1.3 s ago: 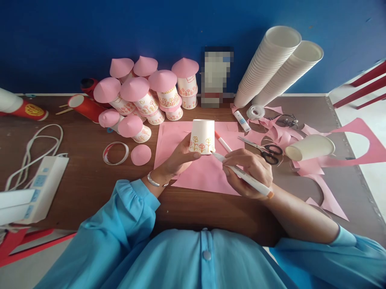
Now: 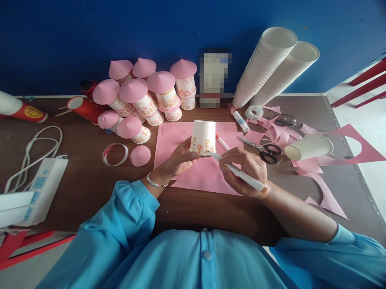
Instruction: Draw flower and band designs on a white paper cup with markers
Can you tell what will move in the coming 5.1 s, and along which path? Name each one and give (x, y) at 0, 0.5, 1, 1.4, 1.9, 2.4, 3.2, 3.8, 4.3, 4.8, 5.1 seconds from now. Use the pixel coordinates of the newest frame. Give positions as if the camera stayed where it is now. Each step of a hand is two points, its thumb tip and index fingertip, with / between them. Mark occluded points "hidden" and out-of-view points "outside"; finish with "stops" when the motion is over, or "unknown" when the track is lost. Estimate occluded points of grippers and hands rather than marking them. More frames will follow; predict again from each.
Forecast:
white paper cup with flower drawings: (203, 138) (203, 138) (203, 138) (204, 139) (204, 139) (202, 137) (208, 143) (207, 143) stops
white marker with orange end: (239, 173) (241, 176) (240, 176) (238, 175) (243, 177) (238, 144) (234, 141) (231, 143) (228, 146) (253, 177) (245, 179)
left hand: (199, 153)/(210, 139) (199, 153)/(208, 139) (201, 155)/(210, 139) (202, 157)/(210, 139) (203, 158)/(209, 139) (198, 151)/(206, 138) (202, 156)/(214, 145) (208, 161)/(209, 142) (210, 167)/(213, 145) (206, 166)/(212, 150) (206, 163)/(214, 150)
right hand: (222, 164)/(219, 165) (223, 166)/(221, 171) (222, 166)/(219, 169) (222, 165)/(218, 167) (225, 168)/(221, 169) (213, 160)/(231, 134) (210, 165)/(225, 131) (208, 165)/(225, 133) (206, 166)/(220, 137) (241, 172)/(235, 157) (226, 173)/(226, 173)

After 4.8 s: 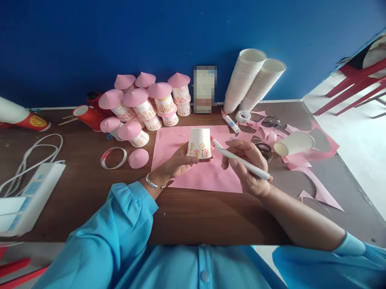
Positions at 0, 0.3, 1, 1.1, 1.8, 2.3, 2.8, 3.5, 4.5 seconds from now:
white marker with orange end: (242, 161) (236, 167) (235, 164) (235, 163) (234, 163) (235, 165) (234, 165) (234, 166) (228, 145)
right hand: (231, 159)/(225, 145) (220, 163)/(220, 163) (218, 162)/(217, 161) (218, 161)/(217, 161) (218, 160)/(218, 161) (219, 162)/(218, 163) (217, 163)/(217, 162) (217, 163)/(217, 163) (208, 167)/(221, 132)

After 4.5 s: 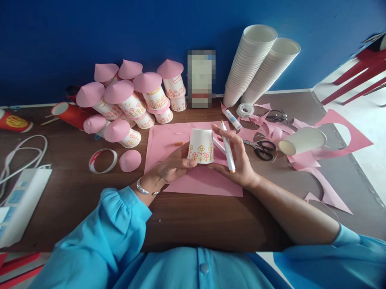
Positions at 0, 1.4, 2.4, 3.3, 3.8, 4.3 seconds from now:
white paper cup with flower drawings: (201, 146) (202, 148) (194, 139) stops
white marker with orange end: (228, 147) (228, 149) (237, 171) (234, 176) stops
left hand: (197, 164)/(207, 149) (200, 169)/(208, 146) (194, 155)/(200, 141) (197, 161)/(203, 143) stops
right hand: (205, 172)/(219, 132) (205, 167)/(218, 133) (222, 171)/(212, 154) (217, 171)/(214, 170) stops

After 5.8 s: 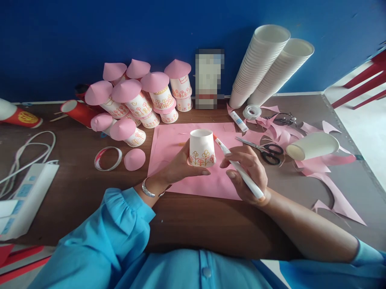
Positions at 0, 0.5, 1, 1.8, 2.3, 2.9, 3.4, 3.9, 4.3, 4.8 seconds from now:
white paper cup with flower drawings: (202, 149) (201, 147) (202, 147) (198, 150) (196, 151) (193, 150) (193, 152) (195, 154) (197, 155) (202, 161)
white marker with orange end: (241, 171) (235, 154) (230, 156) (232, 157) (231, 158) (238, 165) (243, 167) (243, 177) (241, 162) (226, 163)
left hand: (212, 173)/(210, 141) (207, 161)/(198, 137) (209, 163)/(197, 132) (197, 152)/(195, 133) (190, 149)/(198, 134) (185, 148)/(197, 130) (184, 147)/(200, 132) (189, 150)/(204, 134) (194, 150)/(202, 135) (198, 154)/(210, 142)
right hand: (227, 172)/(223, 155) (223, 151)/(220, 145) (220, 153)/(215, 147) (219, 156)/(218, 146) (216, 158)/(218, 148) (223, 162)/(217, 147) (225, 163)/(223, 158) (220, 174)/(221, 172) (220, 162)/(221, 151) (203, 179)/(213, 151)

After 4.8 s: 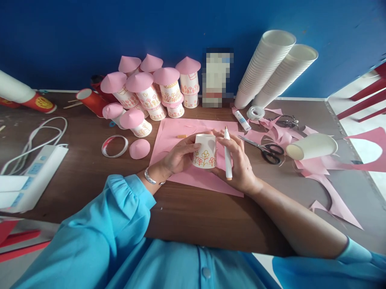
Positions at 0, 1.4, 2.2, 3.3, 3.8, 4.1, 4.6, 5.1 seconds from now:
white paper cup with flower drawings: (204, 151) (207, 143) stops
white marker with orange end: (227, 154) (247, 166) (245, 165) (243, 167) (241, 169) (240, 169) (239, 169) (243, 168)
left hand: (202, 144)/(213, 135) (215, 159)/(215, 137) (212, 157)/(216, 139) (214, 157)/(218, 137) stops
right hand: (205, 169)/(216, 141) (227, 158)/(227, 159) (225, 158)/(227, 153) (222, 161)/(223, 158) (221, 162)/(220, 158) (220, 162)/(218, 159) (219, 161)/(218, 159) (224, 158)/(222, 158)

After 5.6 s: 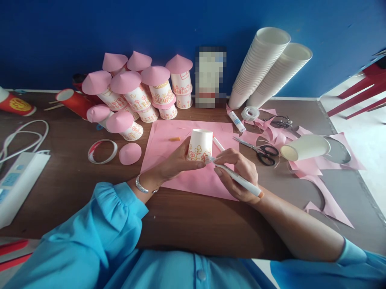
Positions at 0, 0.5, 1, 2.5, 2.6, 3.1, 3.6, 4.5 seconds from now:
white marker with orange end: (236, 177) (239, 169) (231, 157) (239, 170) (239, 170) (238, 170) (241, 169) (227, 151)
left hand: (209, 164)/(209, 140) (207, 162)/(207, 139) (200, 160)/(211, 148) (206, 162)/(208, 145) (206, 163)/(208, 144) (206, 163)/(210, 146) (206, 162)/(209, 148) (204, 173)/(216, 149)
right hand: (216, 168)/(214, 166) (221, 166)/(220, 155) (204, 166)/(218, 137) (220, 166)/(222, 163) (220, 165)/(222, 163) (219, 165)/(221, 163) (223, 164)/(225, 162) (203, 170)/(216, 140)

